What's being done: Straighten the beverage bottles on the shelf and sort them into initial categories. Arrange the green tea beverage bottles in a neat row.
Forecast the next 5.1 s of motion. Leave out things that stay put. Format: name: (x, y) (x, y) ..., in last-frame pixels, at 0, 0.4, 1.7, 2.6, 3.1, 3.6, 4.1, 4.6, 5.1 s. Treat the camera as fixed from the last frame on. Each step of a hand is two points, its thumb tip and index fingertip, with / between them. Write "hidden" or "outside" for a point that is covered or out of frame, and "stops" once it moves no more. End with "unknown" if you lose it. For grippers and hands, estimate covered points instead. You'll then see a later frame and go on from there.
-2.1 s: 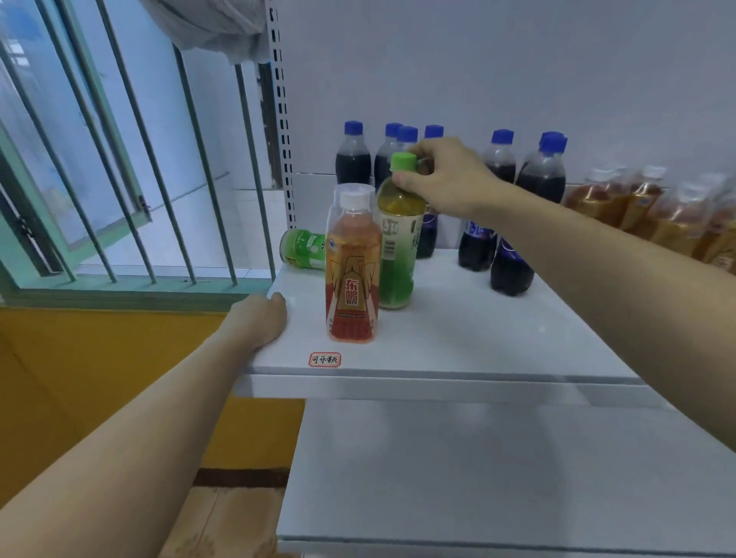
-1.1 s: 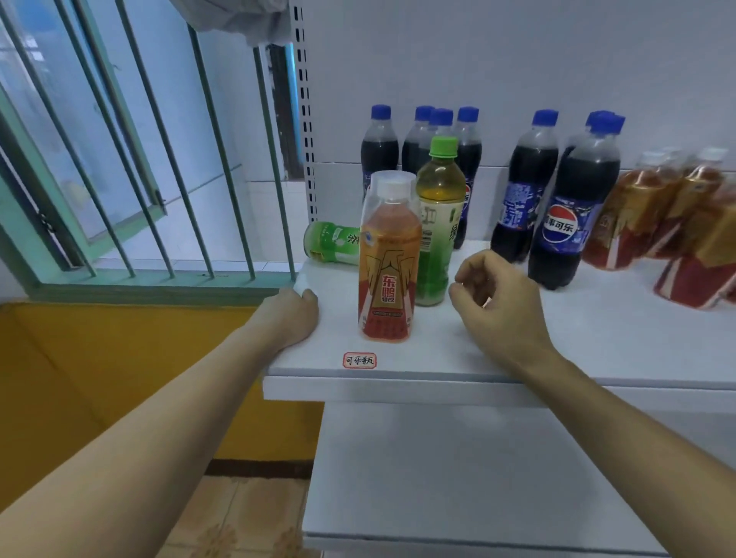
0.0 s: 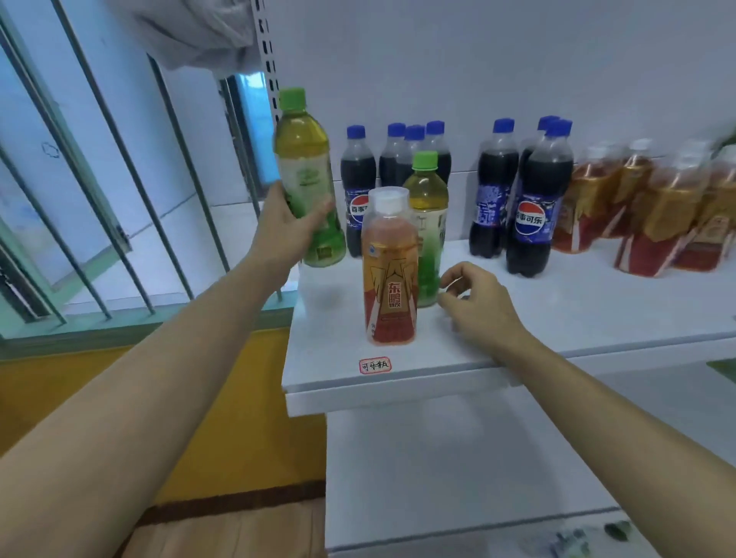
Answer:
green tea bottle: (307, 182) (427, 112) outside outside outside stops
left hand: (330, 201)/(311, 184) (415, 167)/(378, 96) outside outside outside outside outside outside/(711, 245) outside/(731, 229)
right hand: (436, 293)/(439, 288) (489, 196)/(473, 202) outside outside outside outside outside outside outside

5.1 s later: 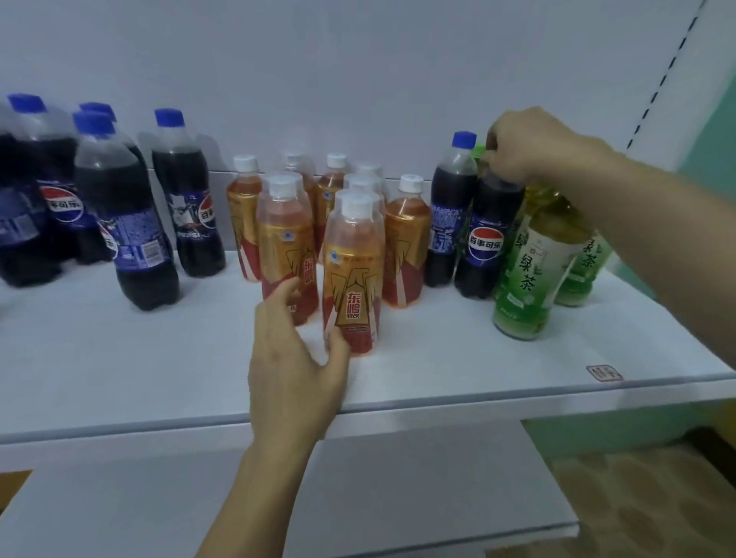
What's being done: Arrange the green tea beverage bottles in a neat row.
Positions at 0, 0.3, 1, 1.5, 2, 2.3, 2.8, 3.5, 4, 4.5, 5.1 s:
Pepsi bottle: (490, 227) (490, 214) (206, 218) (188, 228) (179, 240) stops
Pepsi bottle: (450, 212) (450, 212) (450, 212) (450, 212) (450, 212) (450, 218) (527, 183) (220, 221) (34, 238) (70, 242) (60, 247)
left hand: (339, 324)/(300, 282) (414, 323)/(414, 287) (235, 303)/(181, 251) (212, 295)/(162, 257) (186, 279)/(129, 254) (282, 253)/(285, 242) (520, 296)/(486, 234) (244, 339)/(163, 282) (106, 331)/(63, 287) (101, 342)/(43, 281) (253, 389)/(260, 350)
right hand: (490, 170)/(497, 165) (493, 96)/(494, 103) (140, 94)/(183, 106) (116, 135)/(157, 142) (333, 95)/(353, 104) (439, 151)/(457, 150) (528, 55)/(530, 53) (235, 65)/(235, 52) outside outside (408, 363)/(375, 358)

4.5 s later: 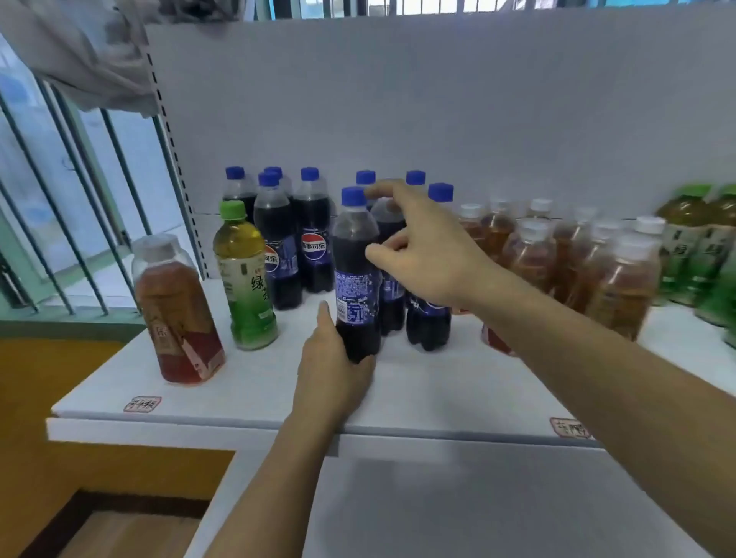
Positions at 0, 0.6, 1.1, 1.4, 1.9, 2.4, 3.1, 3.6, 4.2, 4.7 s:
left hand: (370, 358)/(328, 306) (534, 413)/(532, 376) outside outside outside outside outside/(689, 321) (697, 391)/(685, 384) outside outside
right hand: (370, 248)/(365, 191) (681, 405)/(645, 396) outside outside outside outside outside outside outside outside

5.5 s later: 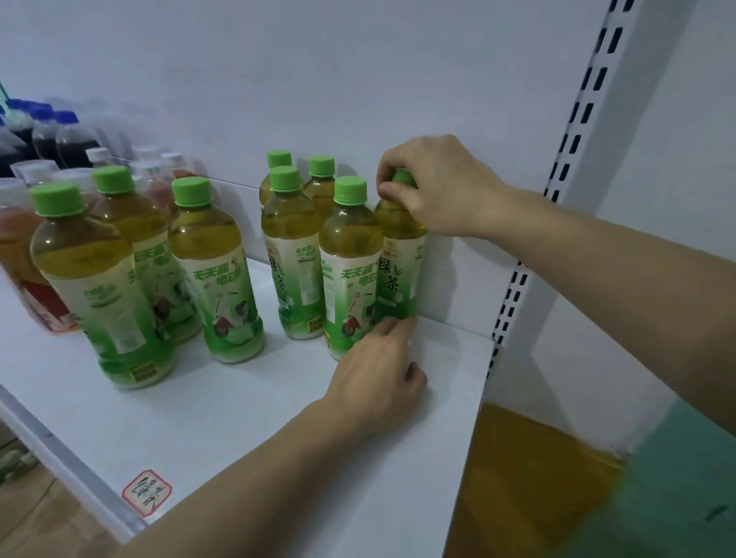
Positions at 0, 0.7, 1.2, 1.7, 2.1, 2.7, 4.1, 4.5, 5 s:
green tea bottle: (351, 267) (345, 266) (250, 303) stops
green tea bottle: (321, 193) (321, 193) (321, 193) (332, 232) (338, 232) (349, 240) (349, 247) stops
green tea bottle: (273, 184) (273, 184) (273, 184) (273, 184) (273, 184) (273, 184) (294, 226) (307, 230) (307, 233)
left hand: (413, 357)/(416, 310) (397, 400)/(408, 387) (405, 386)/(418, 381) (376, 356)/(376, 333) (377, 359)/(365, 328) (375, 359)/(365, 338) (376, 361)/(367, 355) stops
right hand: (381, 182)/(381, 188) (311, 208)/(316, 206) (193, 233)/(196, 218) (304, 156)/(310, 152) (310, 174)/(316, 170) (331, 178)/(331, 179) (261, 175)/(270, 167) (286, 168)/(285, 171) (290, 172)/(296, 164)

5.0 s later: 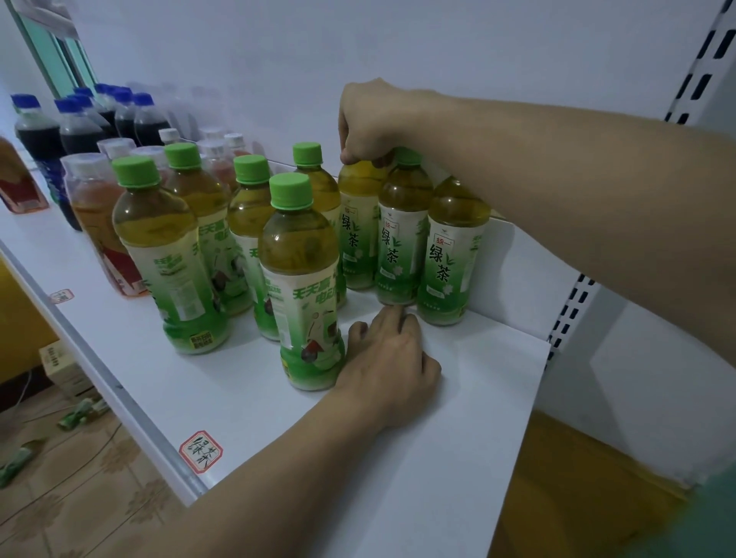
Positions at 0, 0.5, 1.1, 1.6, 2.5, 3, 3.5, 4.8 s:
green tea bottle: (301, 284) (301, 284) (342, 274) (391, 243) (417, 258) (428, 265) (438, 269) (424, 274)
green tea bottle: (251, 242) (251, 242) (251, 242) (251, 242) (251, 242) (251, 242) (251, 242) (315, 260)
left hand: (423, 351)/(413, 345) (424, 354)/(417, 337) (325, 372)/(310, 355) (399, 346)/(382, 284) (433, 351)/(413, 288) (434, 347)/(415, 287) (433, 360)/(411, 287) (316, 338)/(316, 288)
right hand: (347, 153)/(353, 146) (337, 73)/(329, 70) (289, 183)/(322, 188) (346, 137)/(359, 150) (388, 153)/(404, 162) (414, 178)/(418, 188) (293, 131)/(311, 131) (280, 187)/(298, 184)

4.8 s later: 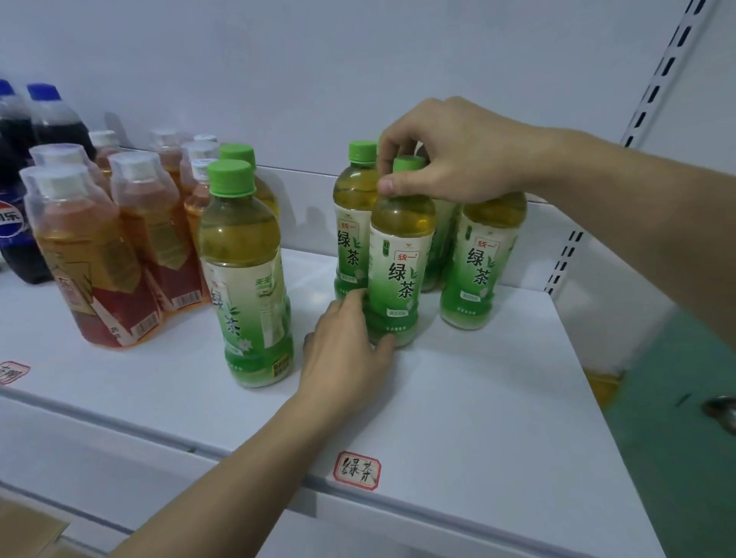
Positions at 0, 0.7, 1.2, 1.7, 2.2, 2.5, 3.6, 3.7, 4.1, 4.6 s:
green tea bottle: (246, 276) (246, 276) (246, 276) (246, 276) (246, 276) (246, 276) (250, 281) (257, 281) (427, 277) (487, 274)
green tea bottle: (357, 221) (357, 221) (361, 225) (376, 229) stops
green tea bottle: (399, 255) (430, 236) (426, 225) stops
left hand: (395, 333)/(373, 287) (412, 298)/(398, 312) (369, 291)/(331, 260) (370, 294)/(350, 262) (375, 313)/(353, 283) (373, 375)/(371, 350) (274, 369)/(248, 305) (278, 380)/(258, 318) (441, 380)/(426, 304) (498, 350)/(465, 305)
right hand: (374, 186)/(380, 182) (408, 179)/(419, 173) (335, 164)/(341, 158) (356, 161)/(358, 166) (419, 242)/(411, 234) (400, 328)/(389, 326) (202, 187)/(230, 199) (215, 189)/(236, 195) (401, 180)/(410, 198) (490, 178)/(486, 203)

